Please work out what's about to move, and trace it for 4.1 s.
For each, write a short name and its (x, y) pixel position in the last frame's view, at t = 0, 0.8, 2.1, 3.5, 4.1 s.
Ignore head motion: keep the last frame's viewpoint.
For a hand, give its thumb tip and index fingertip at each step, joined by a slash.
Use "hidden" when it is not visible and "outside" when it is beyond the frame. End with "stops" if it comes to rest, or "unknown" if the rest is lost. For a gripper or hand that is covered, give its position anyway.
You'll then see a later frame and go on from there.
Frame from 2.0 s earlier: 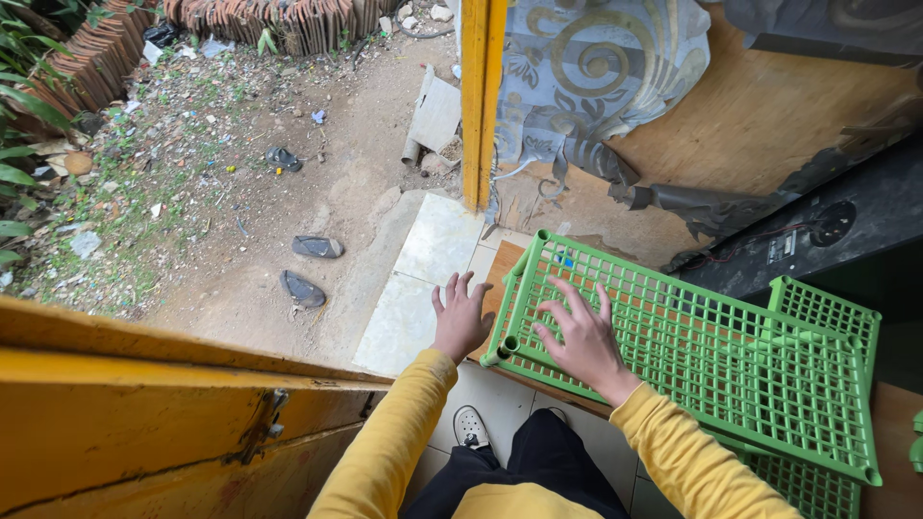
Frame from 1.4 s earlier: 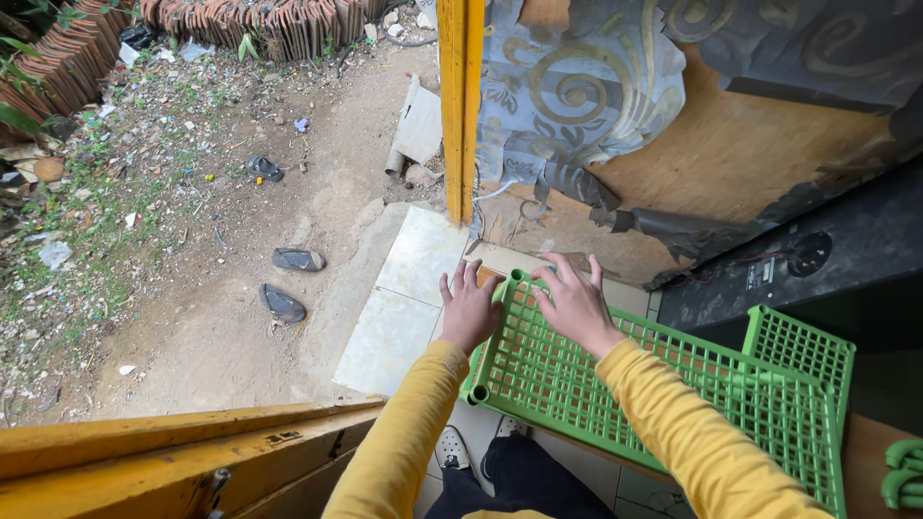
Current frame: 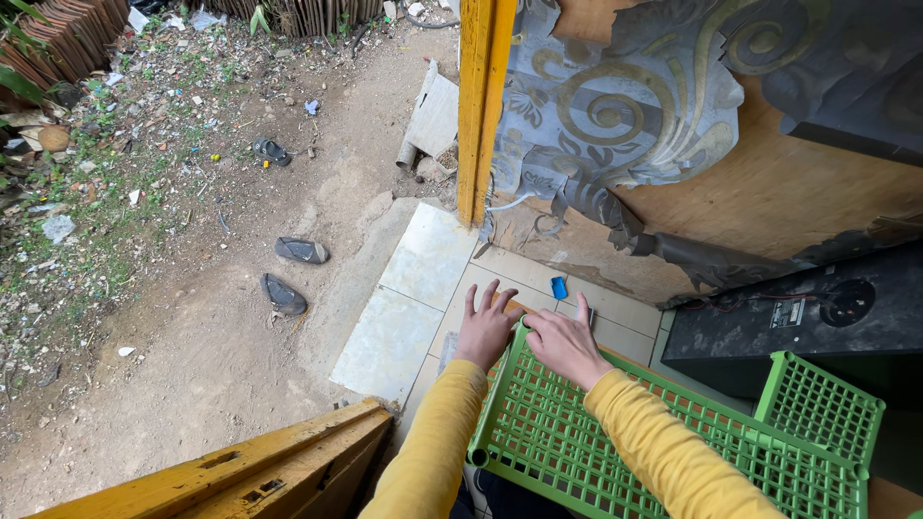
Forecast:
green plastic grid shelf panel: (663, 435) (615, 433) (644, 444) (630, 483) (661, 502)
left hand: (509, 331)/(517, 317) (511, 327)/(515, 315) (540, 377)/(516, 327) (530, 467)/(558, 443) outside/(578, 479)
right hand: (535, 330)/(528, 324) (540, 327)/(534, 319) (577, 373)/(582, 335) (600, 503)/(629, 487) (629, 514)/(661, 496)

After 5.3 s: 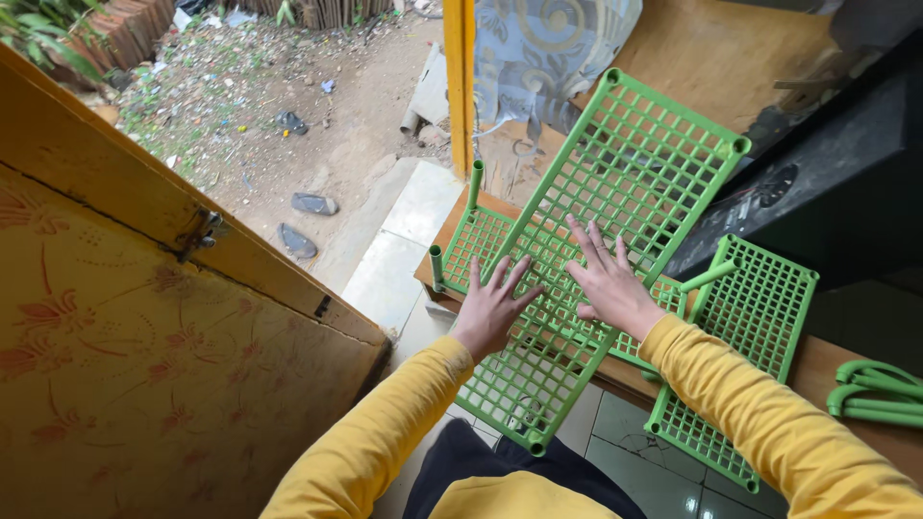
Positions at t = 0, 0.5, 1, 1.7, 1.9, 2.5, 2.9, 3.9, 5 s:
green plastic grid shelf panel: (603, 257) (594, 313) (608, 357) (748, 397) (789, 409) (788, 380) (777, 379) (771, 361) (768, 357)
left hand: (502, 329)/(542, 285) (496, 390)/(541, 330) (530, 423)/(569, 373) (701, 470)/(743, 415) (755, 480)/(787, 427) (782, 448)/(808, 399) (768, 433)/(787, 394) (759, 423)/(771, 394) (681, 409)/(698, 372)
right hand: (582, 314)/(574, 271) (583, 369)/(566, 312) (622, 413)/(609, 366) (791, 455)/(787, 406) (817, 488)/(830, 427) (807, 462)/(831, 404) (783, 452)/(804, 393) (746, 423)/(761, 383) (701, 401)/(705, 363)

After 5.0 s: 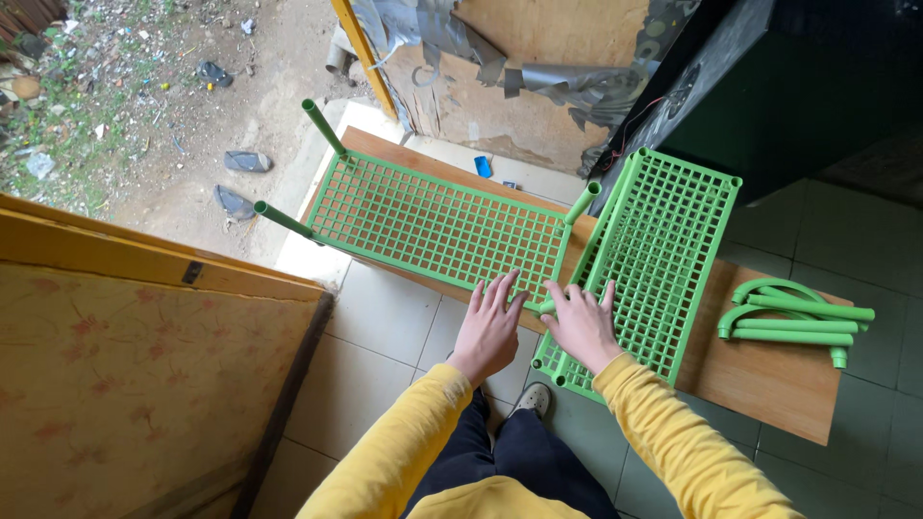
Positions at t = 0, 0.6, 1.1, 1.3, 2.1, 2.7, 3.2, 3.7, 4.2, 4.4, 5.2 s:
left hand: (508, 329)/(523, 289) (486, 312)/(522, 279) (544, 312)/(553, 279) (548, 305)/(554, 281) (517, 303)/(543, 275) (513, 321)/(538, 281) (516, 315)/(534, 280) (512, 329)/(535, 284) (519, 325)/(534, 279) (515, 331)/(534, 281) (516, 312)/(535, 280)
right hand: (545, 319)/(548, 281) (549, 295)/(553, 284) (550, 298)/(557, 286) (552, 300)/(557, 287) (549, 292)/(558, 279) (546, 295)/(554, 288) (534, 290)/(542, 276) (552, 292)/(558, 285) (533, 284)/(542, 270) (534, 300)/(541, 282) (545, 292)/(560, 282)

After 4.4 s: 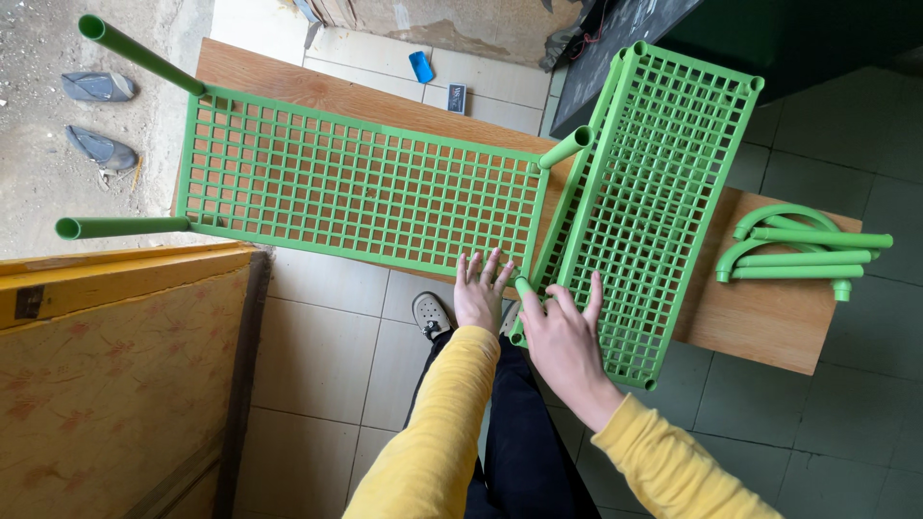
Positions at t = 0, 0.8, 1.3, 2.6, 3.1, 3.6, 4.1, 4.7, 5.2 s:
green plastic tube: (526, 291) (538, 293) (538, 302) (543, 301) (524, 303) (531, 304) (532, 301) (534, 302) (540, 298)
left hand: (496, 325)/(512, 260) (494, 302)/(514, 259) (541, 317)/(549, 287) (508, 326)/(509, 287) (505, 334)/(506, 288) (507, 329)/(509, 288) (536, 315)/(534, 270) (540, 307)/(541, 284) (546, 306)/(548, 280)
right hand: (523, 315)/(529, 290) (536, 307)/(555, 291) (545, 323)/(558, 301) (551, 312)/(563, 296) (517, 321)/(532, 306) (538, 315)/(548, 304) (557, 312)/(544, 301) (553, 317)/(544, 296) (551, 312)/(562, 296)

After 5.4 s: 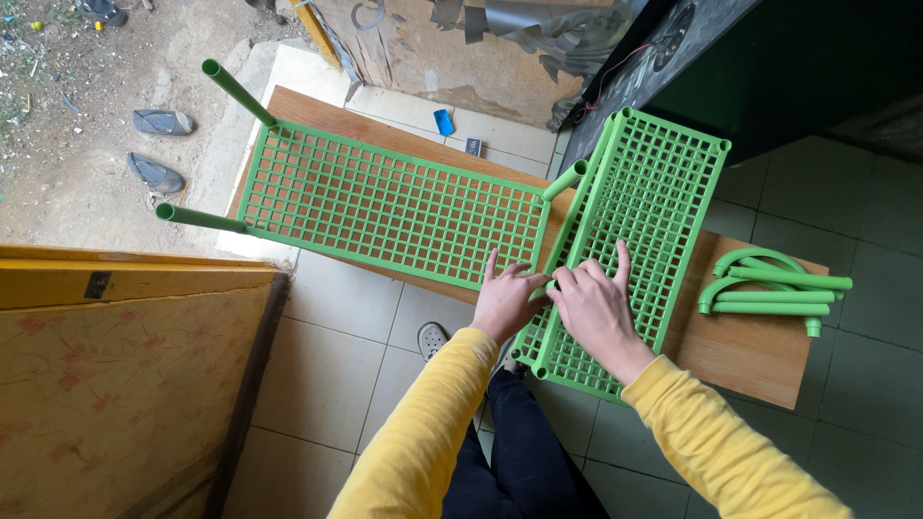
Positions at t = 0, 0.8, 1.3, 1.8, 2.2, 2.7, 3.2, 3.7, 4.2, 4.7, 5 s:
green plastic tube: (545, 288) (547, 296) (600, 327) (665, 337) (757, 342) (741, 311) (717, 287) (703, 273) (701, 274) stops
left hand: (546, 301)/(546, 278) (553, 313)/(568, 293) (565, 323)/(582, 303) (632, 334)/(651, 316) (705, 338)/(735, 315) (702, 343)/(725, 318) (707, 335)/(730, 306) (697, 341)/(717, 307) (693, 336)/(713, 300) (694, 334)/(722, 284) (685, 330)/(709, 274)
right hand: (549, 291)/(558, 278) (580, 324)/(585, 300) (617, 351)/(627, 333) (684, 359)/(692, 339) (776, 361)/(781, 346) (770, 343)/(778, 333) (724, 319)/(734, 320) (688, 304)/(702, 283) (692, 311)/(695, 286) (715, 313)/(720, 283) (714, 307)/(722, 275)

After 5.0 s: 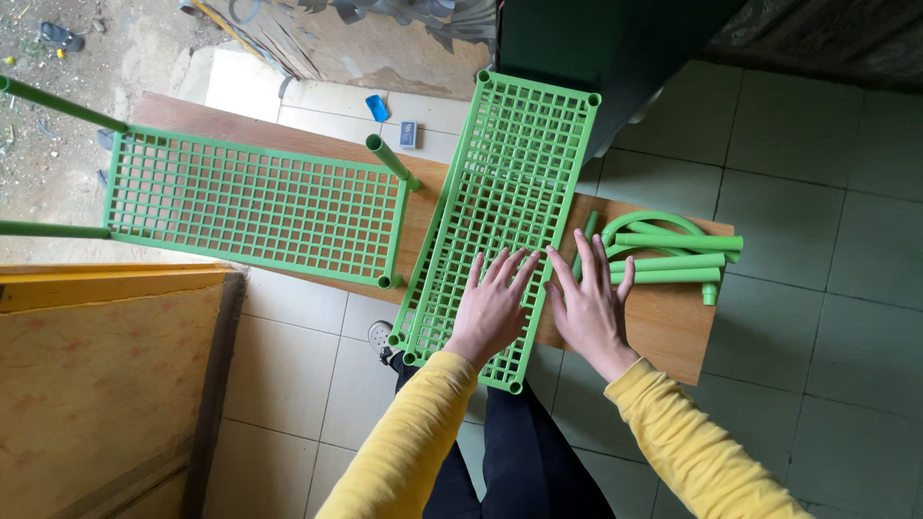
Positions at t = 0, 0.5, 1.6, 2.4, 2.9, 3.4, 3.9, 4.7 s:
left hand: (523, 311)/(534, 250) (475, 300)/(469, 240) (375, 246)/(366, 194) (394, 239)/(394, 187) (400, 250)/(394, 187) (391, 237)/(395, 187) stops
right hand: (549, 284)/(550, 249) (482, 275)/(477, 238) (364, 195)/(349, 143) (374, 169)/(371, 151) (358, 150)/(345, 123) (372, 157)/(368, 139) (358, 154)/(365, 139) (357, 167)/(357, 150)

